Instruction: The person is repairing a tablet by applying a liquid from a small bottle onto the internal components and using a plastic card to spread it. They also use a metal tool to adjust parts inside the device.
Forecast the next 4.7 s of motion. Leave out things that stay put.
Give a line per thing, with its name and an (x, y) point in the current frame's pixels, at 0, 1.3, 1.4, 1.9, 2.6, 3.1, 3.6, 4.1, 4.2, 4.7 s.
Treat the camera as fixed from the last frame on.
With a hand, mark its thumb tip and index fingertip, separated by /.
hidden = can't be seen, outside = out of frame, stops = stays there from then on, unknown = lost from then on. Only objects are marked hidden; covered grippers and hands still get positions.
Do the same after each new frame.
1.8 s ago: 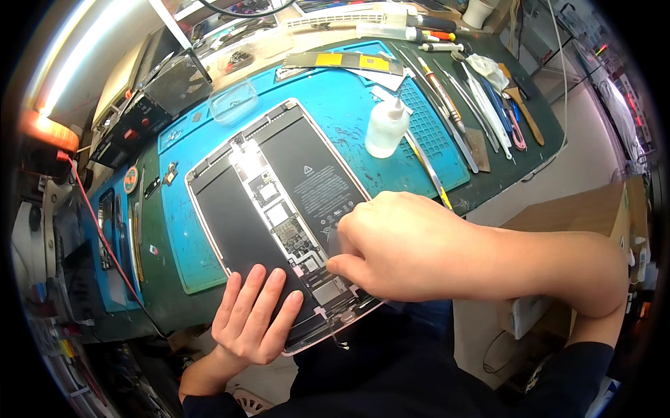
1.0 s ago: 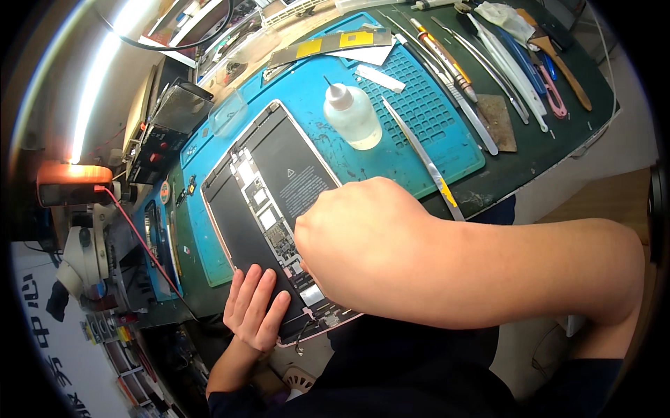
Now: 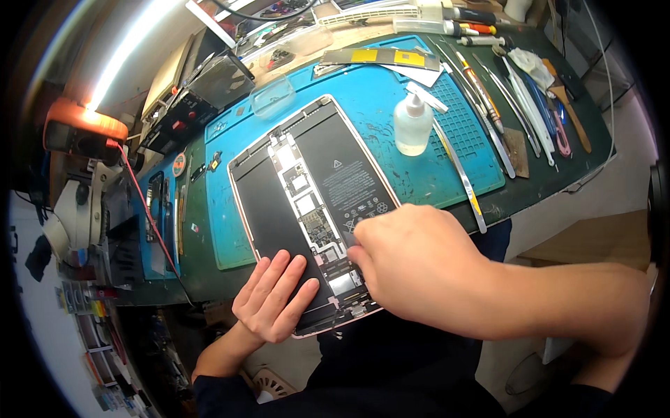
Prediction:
translucent plastic card: hidden (385, 233) (387, 235) (387, 235) (383, 226) (384, 233) (377, 222) (373, 217) (372, 216) (368, 211)
left hand: (303, 291)/(307, 277) (314, 291)/(324, 272) (317, 290)/(324, 273) stops
right hand: (363, 258)/(378, 261) (375, 252)/(412, 257) (371, 254)/(407, 265) (369, 243)/(398, 255) (373, 242)/(409, 251) (372, 240)/(400, 252) (366, 232)/(395, 241) (363, 235)/(399, 251) (357, 233)/(392, 247) (358, 223)/(391, 233)

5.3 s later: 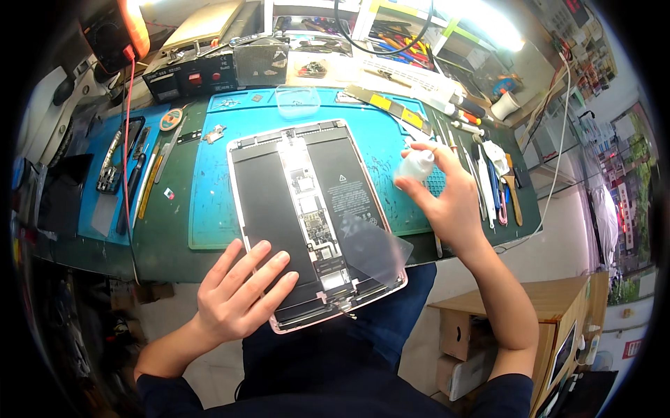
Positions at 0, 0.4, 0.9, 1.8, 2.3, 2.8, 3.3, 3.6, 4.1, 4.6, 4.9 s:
opened tablet: (311, 216) (317, 218) (318, 215) (318, 215) (315, 222) (308, 228) (308, 230) (307, 231) stops
translucent plastic card: (377, 252) (378, 250) (380, 249) (376, 248) (381, 250) (376, 257) (367, 258) (351, 241) (348, 253) (351, 249) (341, 244)
small plastic squeeze bottle: (415, 167) (403, 229) (395, 225) (389, 229) (416, 145) (404, 140) stops
left hand: (275, 283)/(289, 274) (283, 287)/(291, 284) (290, 290)/(294, 284) (288, 289)/(293, 283) (284, 290)/(294, 285) (274, 300)/(285, 293) (277, 300)/(292, 290) (277, 300)/(293, 291) (283, 308)/(300, 295) (290, 304)/(304, 290) (292, 303)/(305, 289)
right hand: (400, 185)/(411, 148) (415, 231)/(399, 206) (410, 233)/(390, 216) (397, 242)/(376, 225) (411, 153)/(420, 130) (377, 223)/(389, 229) (351, 260)/(366, 272) (349, 259)/(369, 268) (350, 268)/(371, 282) (346, 262)/(366, 274) (342, 255)/(357, 265)

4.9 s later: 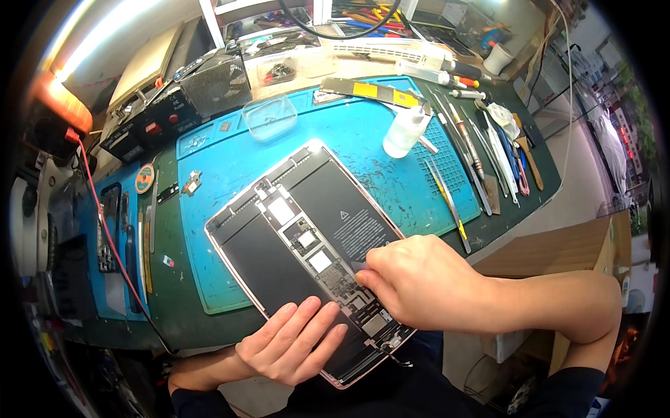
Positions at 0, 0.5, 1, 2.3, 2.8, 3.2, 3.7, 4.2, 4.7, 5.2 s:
translucent plastic card: (361, 268) (345, 237) (341, 235) (342, 233) (339, 236) (336, 231) (326, 215) (360, 234) (365, 227) (365, 229)
small plastic squeeze bottle: (404, 133) (404, 133) (404, 133) (404, 133) (404, 133) (404, 133) (404, 133) (404, 133) (402, 165) (371, 202)
left hand: (324, 336)/(334, 320) (327, 338)/(338, 319) (326, 338)/(338, 318) (318, 332)/(334, 320) (306, 327)/(322, 315) (314, 325)/(323, 307) (318, 326)/(327, 307) (310, 320)/(320, 305) (303, 327)/(313, 316) (304, 330)/(314, 316)
right hand: (364, 278)/(383, 283) (344, 248)/(366, 256) (340, 247)/(364, 254) (338, 252)/(367, 246) (343, 259)/(370, 254) (338, 245)/(357, 247) (325, 227)/(347, 234) (380, 173)/(404, 144) (408, 177)/(387, 140) (386, 206)/(345, 192)

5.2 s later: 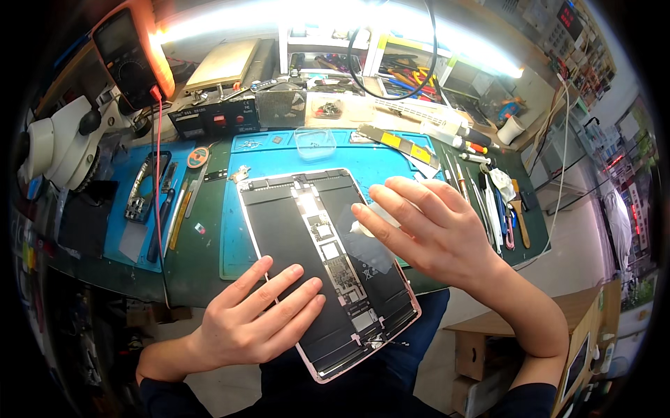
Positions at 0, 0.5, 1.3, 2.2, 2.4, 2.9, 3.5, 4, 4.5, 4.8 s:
translucent plastic card: (368, 245) (369, 246) (370, 248) (347, 236) (345, 232) (342, 225) (339, 218) (361, 238) stops
small plastic squeeze bottle: (379, 219) (374, 221) (408, 170) stops
left hand: (301, 312)/(313, 301) (302, 312)/(313, 300) (303, 314)/(319, 303) (298, 289)/(310, 264) (299, 291)/(311, 267) (302, 293)/(312, 269) (303, 294)/(313, 268) (280, 252)/(298, 217) (304, 211)/(324, 182) (302, 214)/(324, 188)
right hand: (388, 227)/(362, 208) (384, 229)/(361, 209) (397, 185)/(405, 162) (344, 245)/(361, 256) (340, 240)/(357, 251) (337, 232)/(356, 245) (335, 227)/(355, 241) (338, 210)/(371, 232) (411, 271)/(415, 274) (421, 280)/(422, 280)

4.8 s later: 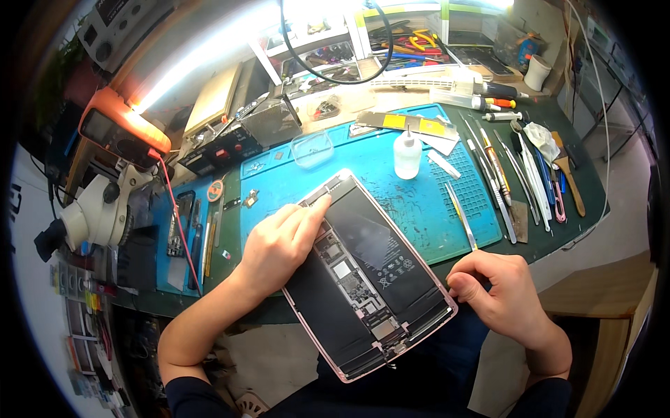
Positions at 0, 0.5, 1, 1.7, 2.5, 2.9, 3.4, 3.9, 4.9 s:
left hand: (316, 224)/(327, 196) (315, 221)/(325, 199) (307, 226)/(325, 200) (312, 212)/(322, 181) (324, 203)/(338, 170) (296, 215)/(302, 187) (299, 215)/(308, 188) (298, 219)/(310, 193) (294, 215)/(298, 191)
right hand: (445, 282)/(451, 279) (449, 286)/(455, 285) (452, 296)/(457, 292) (457, 293)/(461, 294) (469, 278)/(471, 286) (469, 275)/(471, 284) (467, 276)/(469, 284) (464, 278)/(467, 284) (462, 279)/(464, 284)

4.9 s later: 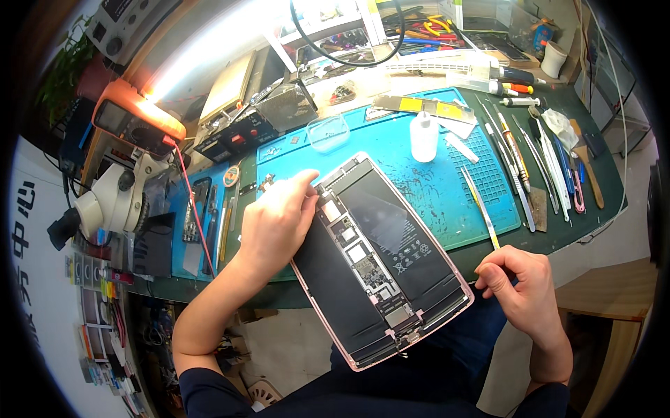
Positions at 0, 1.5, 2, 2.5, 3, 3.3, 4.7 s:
small black tablet component: (312, 191) (323, 132) stops
left hand: (311, 199)/(315, 174) (320, 195)/(321, 174) (324, 193)/(324, 171) (317, 192)/(316, 173) (321, 200)/(314, 166) (323, 199)/(316, 165) (315, 210)/(315, 203)

